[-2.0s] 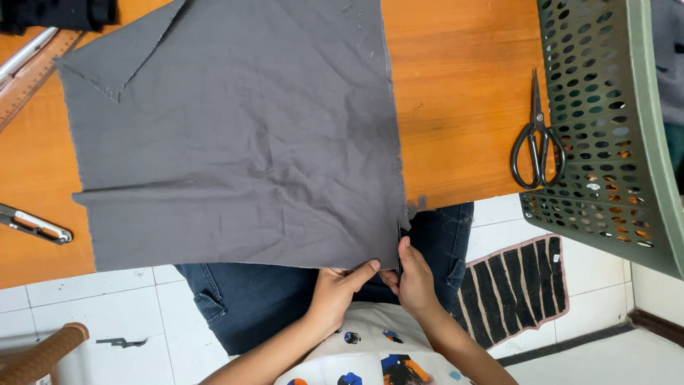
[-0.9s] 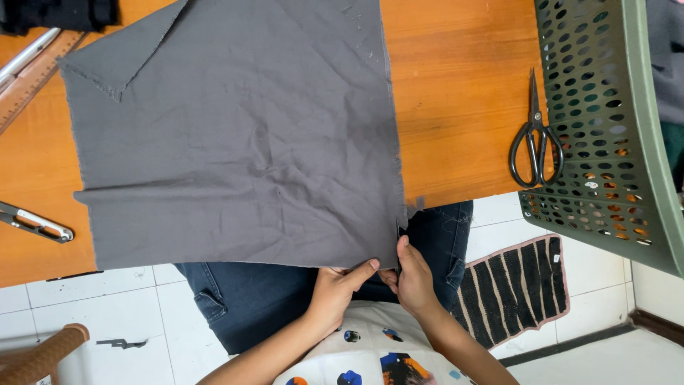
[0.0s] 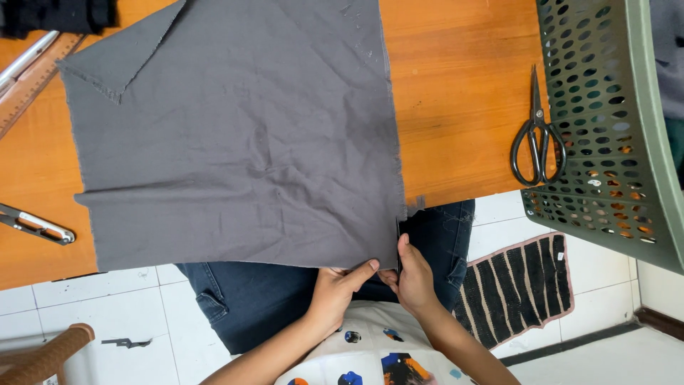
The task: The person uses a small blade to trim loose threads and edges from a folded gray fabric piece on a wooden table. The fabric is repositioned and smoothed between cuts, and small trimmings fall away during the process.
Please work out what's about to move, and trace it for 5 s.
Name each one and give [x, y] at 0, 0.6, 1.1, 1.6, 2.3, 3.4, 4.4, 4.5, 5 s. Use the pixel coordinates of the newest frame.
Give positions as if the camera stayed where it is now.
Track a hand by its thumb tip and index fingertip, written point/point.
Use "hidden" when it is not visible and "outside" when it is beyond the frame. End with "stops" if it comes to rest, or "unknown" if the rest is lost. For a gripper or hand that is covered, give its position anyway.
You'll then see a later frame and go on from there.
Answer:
left hand: [375, 262]/[359, 280] [376, 265]/[353, 282] [375, 266]/[356, 279] [376, 267]/[356, 283] [377, 269]/[354, 286] [381, 265]/[379, 271] [388, 275]/[386, 258] stops

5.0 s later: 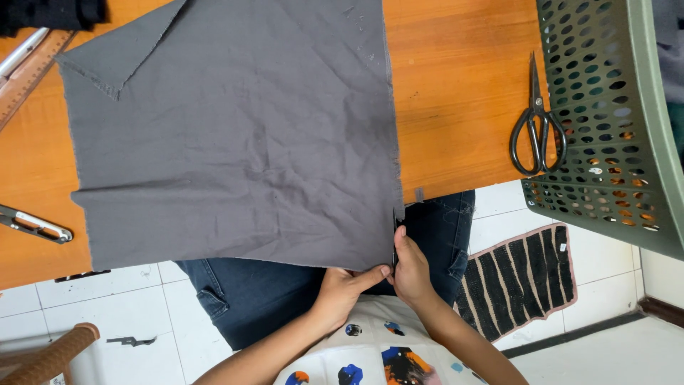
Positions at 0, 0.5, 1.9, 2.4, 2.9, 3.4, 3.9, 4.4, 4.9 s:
right hand: [402, 228]/[386, 256] [401, 229]/[391, 260] [403, 229]/[371, 230] [404, 226]/[374, 222] [403, 225]/[372, 225] [403, 223]/[370, 221] [404, 223]/[374, 221] [403, 222]/[373, 218] [404, 221]/[376, 214]

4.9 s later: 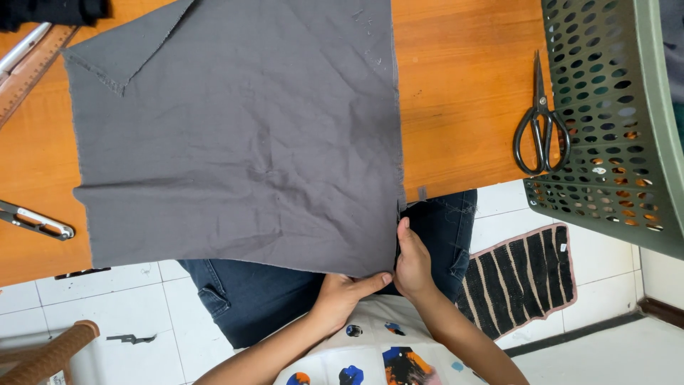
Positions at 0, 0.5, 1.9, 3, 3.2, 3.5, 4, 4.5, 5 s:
gray fabric piece: [243, 135] [243, 135] [243, 134] [244, 134] [244, 134] [244, 134] [244, 133] [244, 130] [226, 122]
small thread snips: [399, 228] [399, 228] [398, 229] [398, 225] [399, 225] [398, 224] [397, 224] [402, 235] [407, 246]
left hand: [388, 276]/[384, 252] [388, 276]/[386, 255] [385, 277]/[379, 253] [385, 278]/[380, 255] [385, 278]/[382, 257] [386, 278]/[381, 258] [385, 278]/[381, 258] [394, 300]/[390, 295] [341, 134]/[332, 81]
right hand: [406, 221]/[378, 213] [406, 220]/[375, 213] [404, 221]/[374, 224] [405, 217]/[378, 212] [405, 216]/[379, 211] [405, 216]/[378, 212] [404, 216]/[378, 214] [387, 243]/[385, 249] [406, 245]/[388, 254]

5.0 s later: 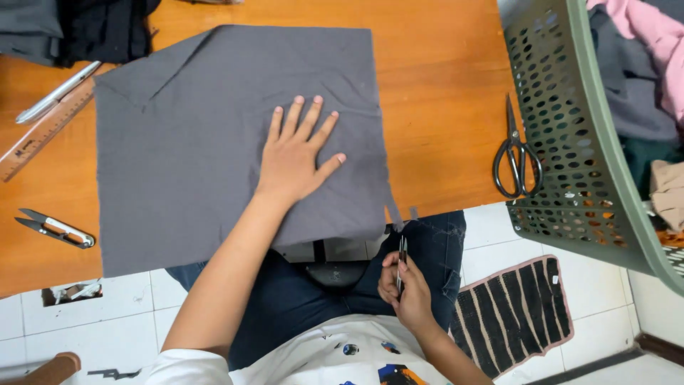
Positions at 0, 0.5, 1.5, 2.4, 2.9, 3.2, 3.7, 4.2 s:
gray fabric piece: [242, 148] [224, 141] stops
small thread snips: [402, 262] [415, 244] [385, 207] stops
left hand: [343, 158]/[336, 115] [348, 170]/[343, 127] [369, 225]/[360, 156] [375, 202]/[364, 152] [372, 208]/[362, 156] [371, 209]/[363, 156] [371, 208]/[363, 156] [372, 202]/[363, 152]
right hand: [401, 261]/[384, 270] [402, 250]/[406, 231] [381, 212]/[386, 195] [381, 216]/[385, 200] [378, 216]/[380, 197] [378, 216]/[380, 197] [379, 218]/[382, 198] [382, 213]/[383, 199]

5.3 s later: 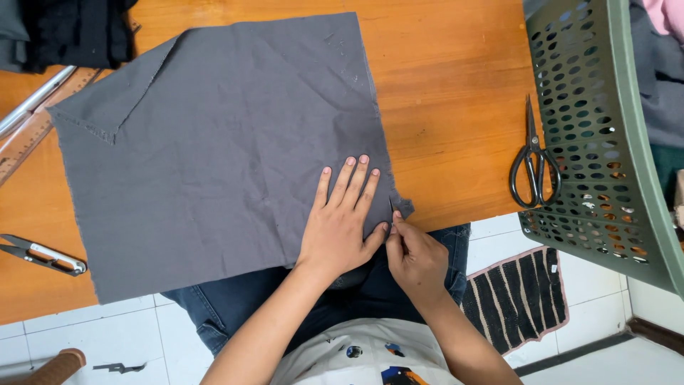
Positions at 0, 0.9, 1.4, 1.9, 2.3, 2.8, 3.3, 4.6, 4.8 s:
small thread snips: [393, 221] [394, 222] [393, 221] [394, 220] [394, 220] [392, 214] [392, 214] [437, 270] [456, 268]
gray fabric trimming: [405, 206] [405, 206] [405, 206] [405, 206] [405, 206] [405, 206] [405, 206] [431, 237] [404, 241]
right hand: [398, 228]/[395, 222] [399, 229]/[394, 220] [400, 231]/[395, 219] [402, 231]/[397, 220] [401, 228]/[396, 218] [399, 224]/[396, 212] [397, 221]/[394, 213] [449, 263]/[425, 264] [468, 265]/[445, 262]

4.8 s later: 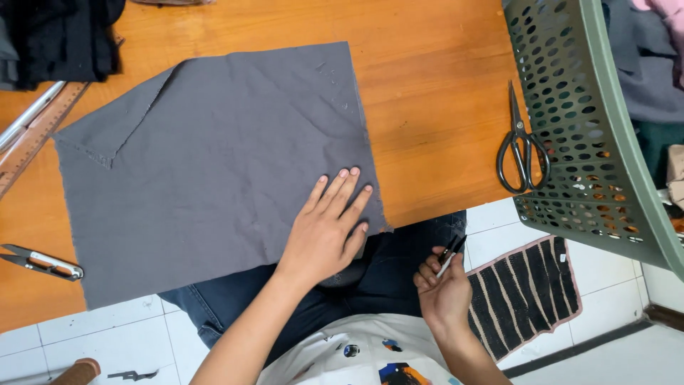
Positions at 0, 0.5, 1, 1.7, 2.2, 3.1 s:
gray fabric piece: [222, 171] [222, 171] [209, 175] stops
small thread snips: [449, 257] [407, 240] [423, 247] [437, 253] [392, 263] [375, 246]
gray fabric trimming: [388, 229] [388, 233] [385, 246] [404, 253] hidden hidden
left hand: [365, 222]/[371, 187] [368, 223]/[369, 177] [355, 213]/[352, 168] [357, 224]/[351, 168] [359, 247]/[356, 166] [359, 239]/[351, 167]
right hand: [461, 252]/[438, 251] [383, 236]/[385, 232] [398, 247]/[395, 242] [419, 249]/[415, 247] [400, 253]/[380, 271] [379, 231]/[368, 258]

